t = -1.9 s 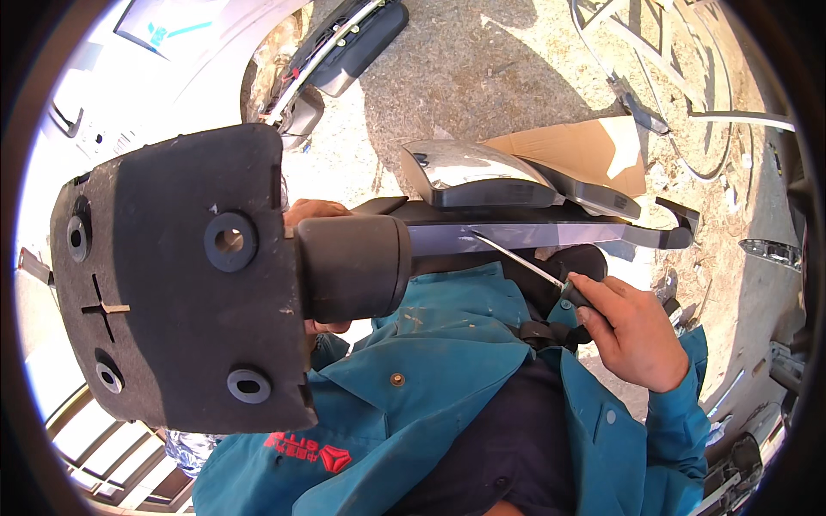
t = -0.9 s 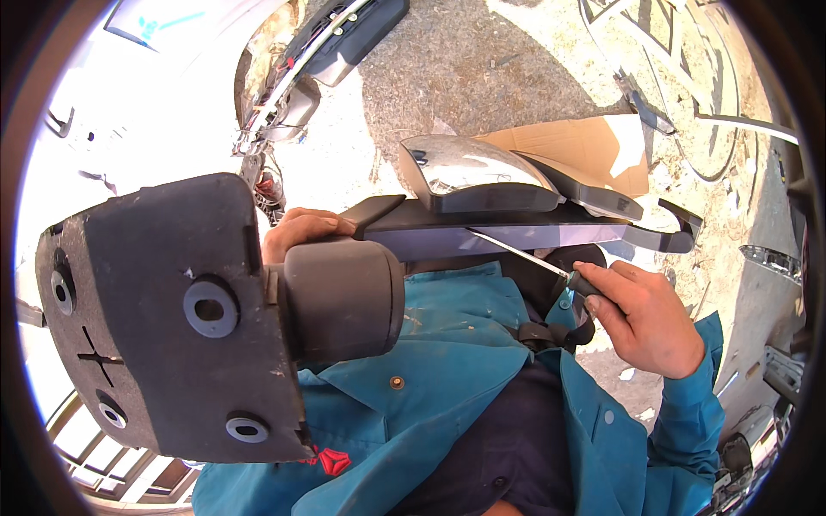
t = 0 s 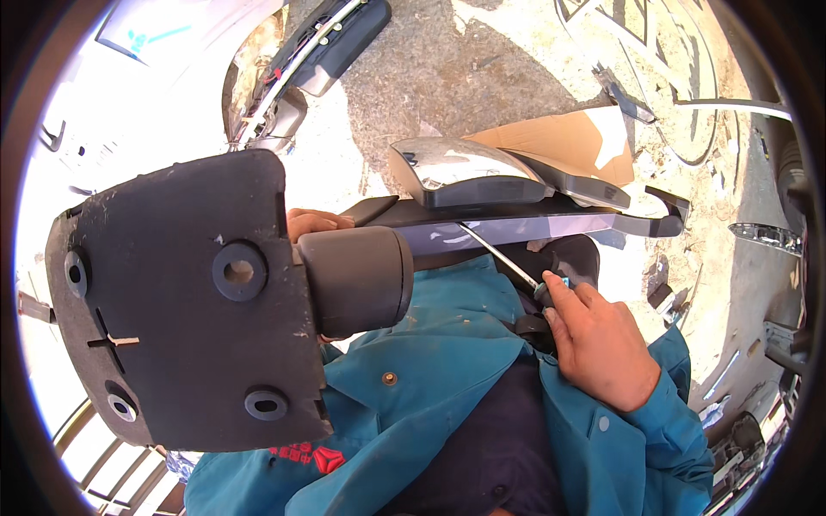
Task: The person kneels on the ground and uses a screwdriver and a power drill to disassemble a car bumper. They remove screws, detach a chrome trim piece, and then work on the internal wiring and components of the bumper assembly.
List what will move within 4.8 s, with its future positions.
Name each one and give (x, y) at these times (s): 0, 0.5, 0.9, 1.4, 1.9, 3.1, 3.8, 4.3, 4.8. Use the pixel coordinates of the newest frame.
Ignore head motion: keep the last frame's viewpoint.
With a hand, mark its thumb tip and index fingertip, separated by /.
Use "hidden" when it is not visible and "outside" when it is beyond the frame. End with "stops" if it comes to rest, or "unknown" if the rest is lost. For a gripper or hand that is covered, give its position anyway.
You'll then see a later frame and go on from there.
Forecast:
black truck side mirror assembly: (426, 213) (421, 211) (420, 210) (423, 212) (420, 211) (423, 200) (418, 198) (421, 200) (414, 204)
long chrome trim cover: (478, 233) (483, 236) (476, 241) (481, 235) (487, 229) (493, 216) (482, 230) (481, 243) (489, 248)
screwdriver: (529, 281) (531, 217) (524, 226) (526, 224) (519, 257) (516, 248) (523, 197) (506, 186) (507, 198)
left hand: (354, 307)/(338, 233) (354, 254)/(330, 228) (345, 249)/(326, 227) (360, 295)/(332, 232) (350, 299)/(340, 221) (332, 255)/(324, 207) (342, 254)/(332, 212) (355, 254)/(334, 228) (369, 257)/(343, 239)
right hand: (554, 318)/(552, 277) (572, 225)/(559, 216) (564, 237)/(571, 231) (559, 231)/(576, 231) (545, 282)/(552, 257) (536, 273)/(545, 251) (552, 202)/(555, 193) (533, 177)/(546, 173) (533, 191)/(550, 184)

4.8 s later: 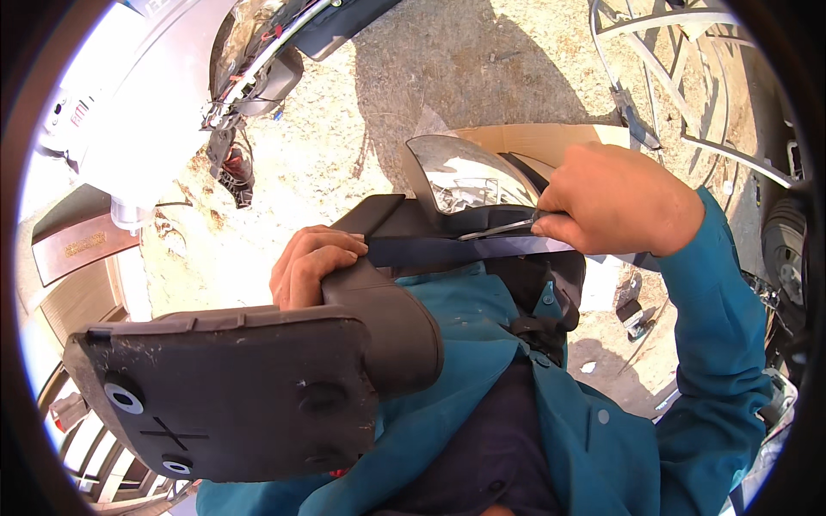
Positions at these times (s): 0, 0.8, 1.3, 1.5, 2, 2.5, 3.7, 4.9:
black truck side mirror assembly: (432, 224) (433, 234) (432, 236) (435, 235) (443, 233) (560, 249) (536, 140) (570, 153)
long chrome trim cover: (475, 249) (483, 266) (483, 266) (482, 265) (480, 262) (495, 238) (501, 214) (501, 214)
screwdriver: (523, 224) (509, 247) (508, 266) (509, 272) (527, 291) (641, 288) (661, 203) (668, 237)
silver metal clamp bracket: hidden hidden hidden hidden hidden hidden (589, 180) (596, 199)
left hand: (376, 279)/(346, 252) (373, 301)/(348, 267) (373, 301)/(349, 271) unknown
right hand: (552, 225)/(567, 219) (535, 272)/(561, 260) (532, 295)/(551, 277) (530, 299)/(550, 280) (537, 317)/(551, 293) (609, 299)/(615, 311) (640, 193)/(637, 194) (655, 223)/(650, 221)

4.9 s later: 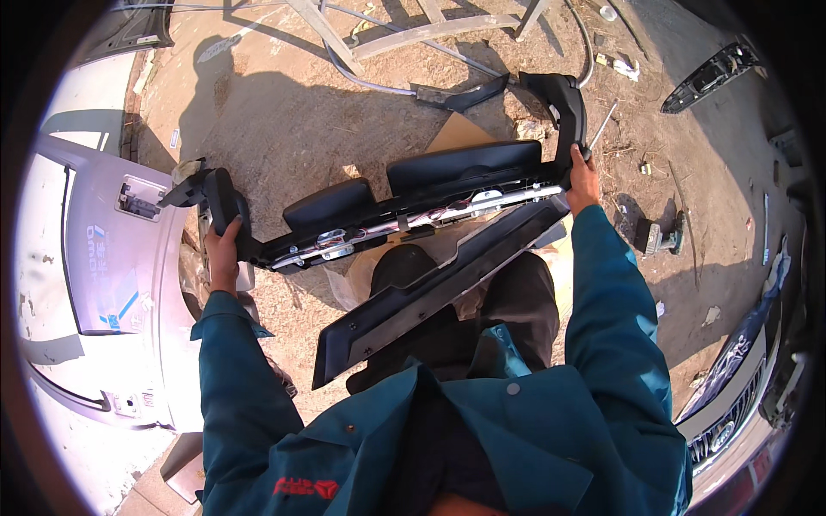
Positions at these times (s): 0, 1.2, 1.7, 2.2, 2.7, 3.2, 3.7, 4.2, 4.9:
black truck side mirror assembly: (410, 210) (425, 200) (429, 193) stops
long chrome trim cover: (439, 288) (439, 288) (474, 231) (532, 278) (610, 351) (587, 332) stops
screwdriver: (592, 144) (620, 271) (608, 281) (597, 289) (586, 297) (586, 297) (586, 297) (586, 297) hidden
green cordless drill: (661, 237) (661, 237) (661, 237) (661, 237) (661, 237) (661, 237) (659, 231) (648, 227) (539, 298)
left hand: (237, 217)/(234, 213) (276, 196)/(261, 190) (346, 250)/(327, 245) (420, 297)/(419, 275) (486, 312)/(495, 281) (413, 301)/(409, 275) (421, 302)/(416, 278) (424, 299)/(418, 276) (420, 292)/(416, 275)
right hand: (573, 144)/(572, 143) (608, 265)/(604, 272) (579, 247)/(572, 254) (612, 275)/(606, 270) (614, 350)/(616, 351) (651, 245)/(644, 246) (659, 238)/(652, 237) (662, 238)/(655, 229) (580, 249)/(579, 245)

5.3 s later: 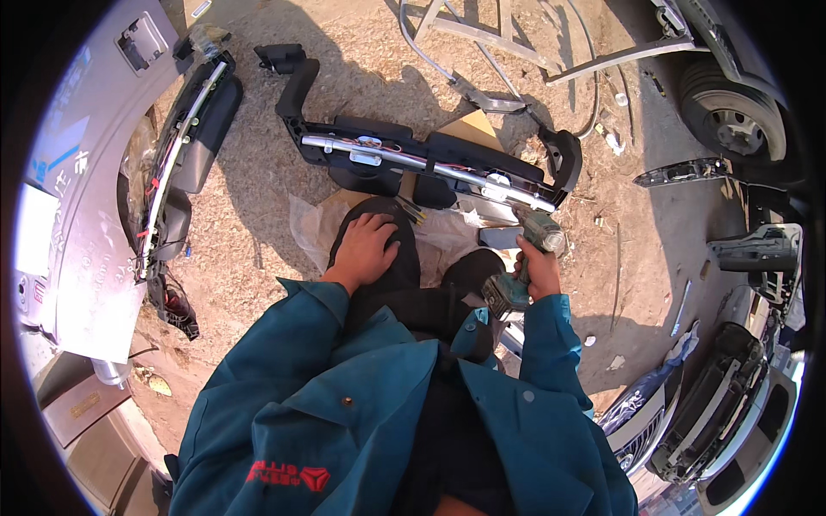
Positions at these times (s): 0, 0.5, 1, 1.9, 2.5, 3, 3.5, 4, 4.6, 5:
green cordless drill: (527, 258) (525, 251) (520, 246) (509, 249) (508, 240) (512, 244) (531, 231) (547, 219) (531, 210) (524, 202)
left hand: (394, 245)/(395, 227) (395, 244)/(395, 227) (396, 243)/(395, 227) (398, 241)/(397, 227) (396, 241)/(395, 227) (394, 241)/(394, 226) (478, 207)/(482, 213) (495, 199)/(500, 205) (445, 233)/(442, 239) (462, 216)/(465, 220)
right hand: (518, 237)/(521, 245) (515, 233)/(516, 242) (511, 233)/(514, 245) (513, 228)/(513, 238) (509, 232)/(514, 240) (513, 236)/(518, 245) (511, 242)/(515, 248) (508, 260)/(515, 250) (493, 248)/(503, 239) (496, 248)/(506, 241)

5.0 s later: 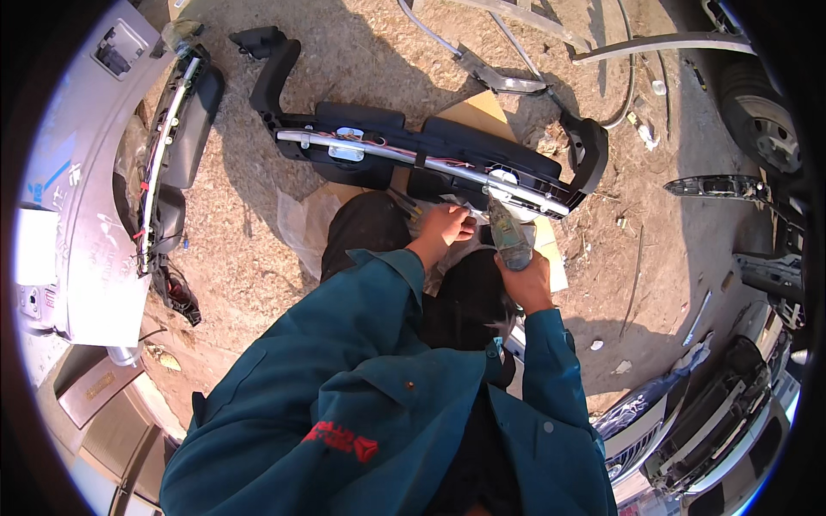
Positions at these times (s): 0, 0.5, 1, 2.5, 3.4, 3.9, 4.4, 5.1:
green cordless drill: (510, 241) (524, 230) (526, 232) (532, 226) (537, 221) (542, 218) (541, 221) (534, 249)
left hand: (466, 209)/(470, 213) (495, 192)/(504, 202) (501, 184)/(504, 191) (467, 209)/(465, 194) (457, 185)/(460, 166) (459, 183)/(461, 164) (489, 193)/(501, 171) (493, 186)/(502, 175)
right hand: (496, 254)/(510, 246) (509, 251)/(517, 253) (513, 252)/(525, 250) (513, 238)/(524, 235) (527, 234)/(539, 234) (527, 233)/(539, 232) (525, 235)/(535, 234) (516, 260)/(528, 246)

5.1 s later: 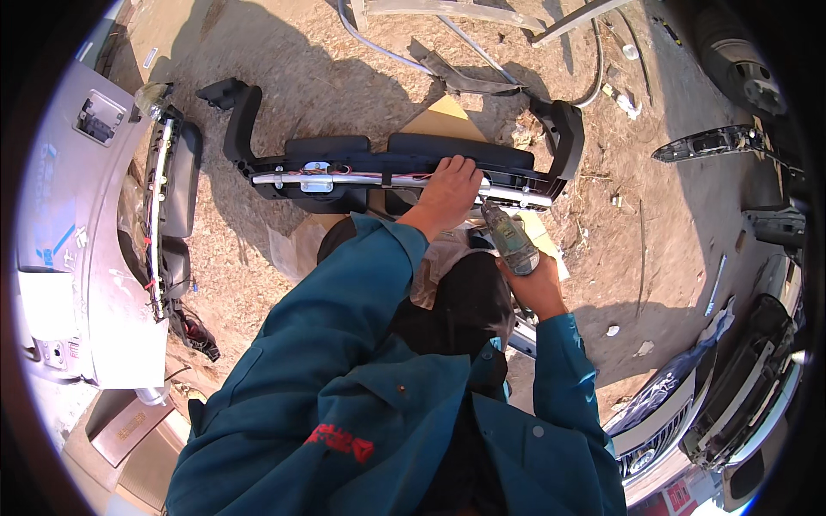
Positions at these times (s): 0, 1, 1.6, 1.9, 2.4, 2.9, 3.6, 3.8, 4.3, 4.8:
green cordless drill: (514, 248) (530, 304) (530, 305) (524, 290) (517, 287) (524, 284) (534, 282) stops
silver metal clamp bracket: (483, 190) (483, 190) (483, 190) (483, 190) (483, 190) (483, 190) (466, 187) (461, 195) (446, 246) (456, 242)
left hand: (467, 191)/(475, 178) (470, 184)/(471, 182) (462, 182)/(469, 178) (459, 179)/(459, 172) (469, 181)/(472, 171) (429, 232)/(430, 222) (435, 191)/(439, 170) (435, 189)/(439, 173) (433, 182)/(434, 173) (424, 172)/(426, 171)
right hand: (499, 262)/(511, 245) (510, 309)/(517, 311) (508, 310)/(519, 310) (504, 303)/(523, 297) (498, 303)/(516, 296) (524, 274)/(538, 256) (465, 195)/(483, 186) (463, 196)/(472, 191) (452, 247)/(454, 237) (464, 212)/(460, 201)

